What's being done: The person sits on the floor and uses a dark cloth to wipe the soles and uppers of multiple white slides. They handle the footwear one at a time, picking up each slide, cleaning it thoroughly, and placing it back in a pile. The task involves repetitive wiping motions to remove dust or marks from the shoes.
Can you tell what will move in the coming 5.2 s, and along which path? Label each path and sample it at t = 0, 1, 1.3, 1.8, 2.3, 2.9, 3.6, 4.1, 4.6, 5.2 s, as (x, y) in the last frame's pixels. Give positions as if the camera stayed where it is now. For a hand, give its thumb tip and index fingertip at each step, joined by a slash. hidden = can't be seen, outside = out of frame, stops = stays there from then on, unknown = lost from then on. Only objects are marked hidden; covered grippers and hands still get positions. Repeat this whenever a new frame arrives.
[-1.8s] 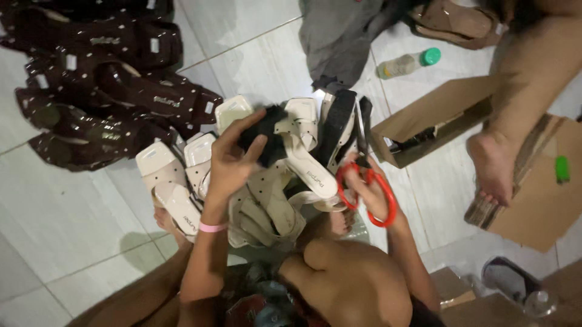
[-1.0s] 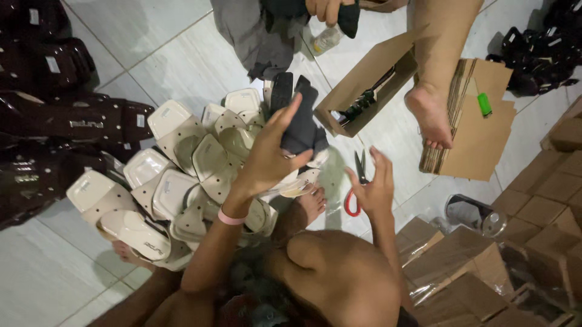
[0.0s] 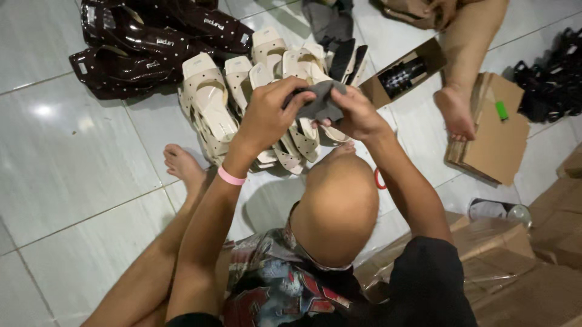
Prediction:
dark grey wiping cloth: (320, 100) (400, 106) (439, 133) (388, 107) outside outside outside outside outside outside
small bottle with green cap: (288, 8) (288, 8) (288, 8) (288, 8) (288, 8) (288, 8) (295, 5) outside outside (310, 11)
white polka-dot slide: hidden hidden (277, 110) (277, 110) (277, 110) (277, 110) (277, 110) (277, 110) (269, 100) (244, 69)
left hand: (310, 97)/(307, 88) (388, 91)/(388, 96) (420, 131)/(424, 127) (310, 181)/(308, 177) (248, 174)/(244, 171) (241, 175)/(236, 174) (242, 176)/(237, 174) (263, 173)/(258, 170) (315, 100)/(279, 65) (241, 61)/(229, 57)
right hand: (337, 97)/(317, 93) (422, 108)/(414, 87) (425, 134)/(423, 114) (388, 115)/(386, 100) (342, 9)/outside outside outside outside outside (330, 4)/outside

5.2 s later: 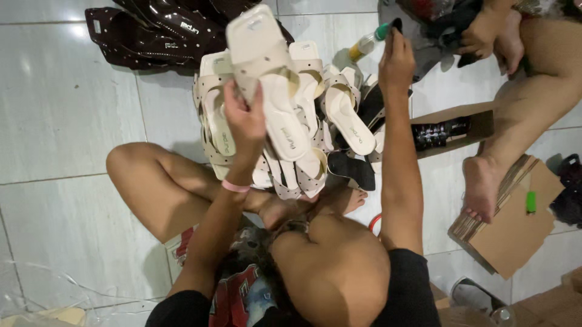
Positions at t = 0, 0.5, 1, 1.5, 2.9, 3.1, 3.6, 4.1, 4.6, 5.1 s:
dark grey wiping cloth: (396, 29) (332, 156) (285, 163) (292, 161) (298, 151) (296, 180) (294, 177) (297, 176) (328, 159) (334, 169)
white polka-dot slide: (268, 82) (281, 115) (277, 119) (279, 120) (280, 129) (276, 128) (272, 127) (207, 120) (141, 161) (144, 174)
white polka-dot slide: hidden hidden hidden hidden hidden hidden hidden (303, 156) (303, 156) (305, 182)
white polka-dot slide: hidden hidden hidden hidden hidden hidden hidden (285, 122) (285, 122) (289, 135)
left hand: (261, 85)/(251, 74) (260, 128)/(256, 96) (241, 136)/(251, 112) (238, 135)/(250, 109) (248, 145)/(258, 120) (241, 136)/(253, 112) (235, 139)/(252, 114) (204, 136)/(193, 133) (141, 167)/(113, 152) (227, 204)/(207, 170)
right hand: (389, 38)/(395, 28) (342, 166)/(340, 160) (298, 174)/(284, 163) (301, 181)/(289, 166) (304, 171)/(302, 157) (314, 195)/(301, 184) (303, 192)/(296, 180) (307, 191)/(299, 184) (312, 189)/(326, 163) (307, 212)/(316, 174)

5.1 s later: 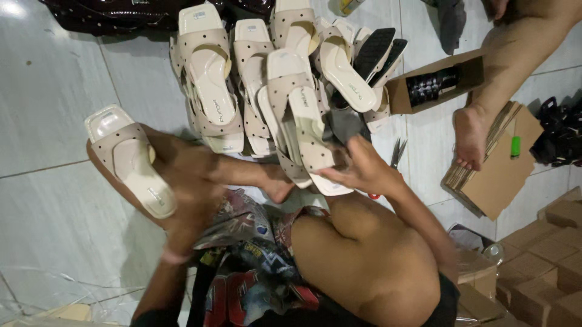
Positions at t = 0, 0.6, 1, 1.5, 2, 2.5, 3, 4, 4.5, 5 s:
dark grey wiping cloth: (346, 125) (305, 153) (376, 126) (369, 127) (358, 118) (370, 143) (343, 175) (417, 127) (423, 134) (425, 103)
white polka-dot slide: (316, 144) (317, 151) (341, 177) (237, 94) (272, 168) (336, 162) (336, 167) (314, 145) (321, 145) (324, 136)
white polka-dot slide: (350, 129) (350, 129) (350, 129) (350, 129) (350, 129) (350, 129) (350, 129) (350, 129) (364, 151) (336, 108)
white polka-dot slide: (291, 95) (312, 91) (321, 88) stops
left hand: (235, 178)/(208, 142) (300, 148)/(291, 121) (324, 155)/(312, 122) (225, 105)/(272, 100) (308, 166)/(303, 150) (315, 171)/(335, 154) (317, 173)/(328, 169) (290, 163)/(302, 164) (290, 174)/(308, 160) (329, 171)/(331, 143)
right hand: (320, 174)/(327, 134) (314, 187)/(310, 170) (349, 169)/(357, 138) (364, 135)/(362, 135) (376, 154)/(356, 119) (347, 190)/(352, 144) (346, 218)/(335, 184) (347, 169)/(354, 139) (395, 158)/(416, 120) (382, 135)/(423, 96)

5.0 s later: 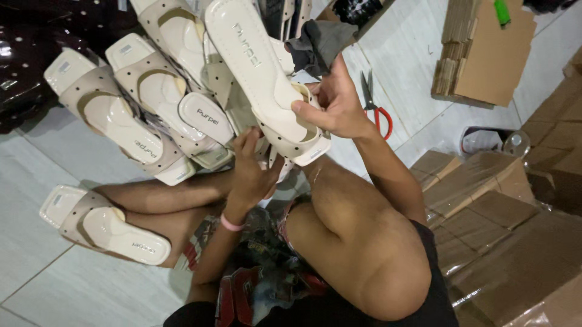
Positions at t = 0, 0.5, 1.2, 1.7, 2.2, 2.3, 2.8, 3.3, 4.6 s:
dark grey wiping cloth: (322, 44) (305, 56) (305, 115) (249, 170) (236, 148) (241, 164) (223, 160) (227, 155) (254, 149)
white polka-dot slide: (250, 127) (245, 128) (235, 130) stops
white polka-dot slide: (266, 82) (265, 90) (209, 141) (197, 133) (198, 134) (192, 137) (200, 137) (202, 142) (206, 137)
left hand: (279, 156)/(259, 131) (283, 149)/(244, 142) (130, 170)/(141, 107) (109, 169)/(139, 96) (103, 162)/(141, 94) (105, 168)/(140, 95) (109, 158)/(151, 89) (103, 153)/(161, 90) (123, 132)/(181, 81)
right hand: (296, 104)/(317, 36) (269, 107)/(297, 47) (300, 117)/(303, 114) (267, 171)/(258, 170) (261, 156)/(250, 150) (261, 166)/(248, 164) (249, 158)/(239, 156) (249, 158)/(234, 158) (272, 155)/(261, 154)

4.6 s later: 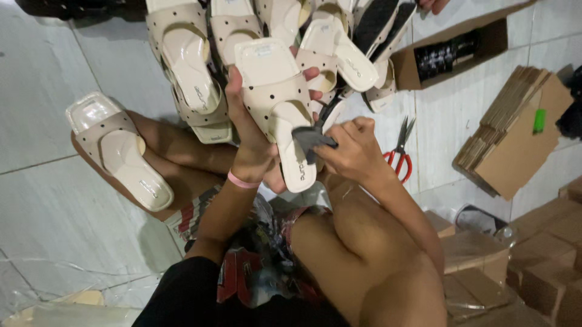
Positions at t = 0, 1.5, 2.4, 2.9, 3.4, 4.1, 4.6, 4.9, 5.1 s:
dark grey wiping cloth: (311, 141) (415, 172) (348, 141) (338, 93) outside outside hidden hidden hidden
white polka-dot slide: (329, 114) (346, 135) (289, 175) (289, 75) (209, 70) (159, 64) (186, 78) (206, 73) (221, 65)
white polka-dot slide: (280, 111) (398, 158) (380, 166) stops
left hand: (228, 72)/(294, 50) (331, 154)/(341, 145) (275, 174)/(300, 161) (301, 117)/(268, 77) (239, 114)/(240, 77) (170, 98)/(206, 74) (176, 98)/(215, 75) (214, 107)/(236, 79) (212, 95)/(258, 79)
right hand: (324, 153)/(317, 149) (382, 166)/(407, 167) (326, 174)/(335, 147) (321, 128)/(335, 97) outside outside unknown

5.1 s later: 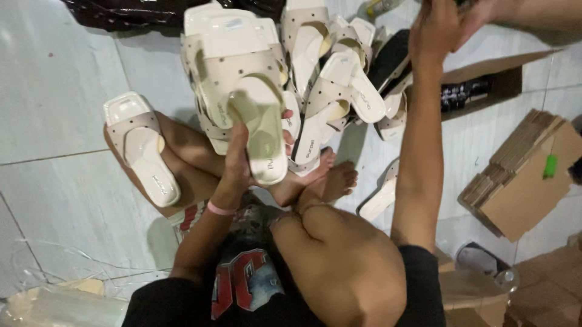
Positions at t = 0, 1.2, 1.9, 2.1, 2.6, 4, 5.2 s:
dark grey wiping cloth: hidden (295, 142) (290, 133) (293, 128) (282, 123) (241, 117) (400, 168)
white polka-dot slide: (141, 149) (141, 149) (141, 149) (141, 149) (141, 149) (136, 116) (361, 189)
white polka-dot slide: (247, 95) (276, 114) (291, 129) (285, 133) (277, 126) (197, 150) (378, 200)
left hand: (236, 121)/(278, 108) (241, 157)/(277, 121) (302, 176)/(291, 132) (295, 186)/(258, 113) (279, 176)/(252, 109) (172, 168)/(129, 149) (331, 141)/(314, 117)

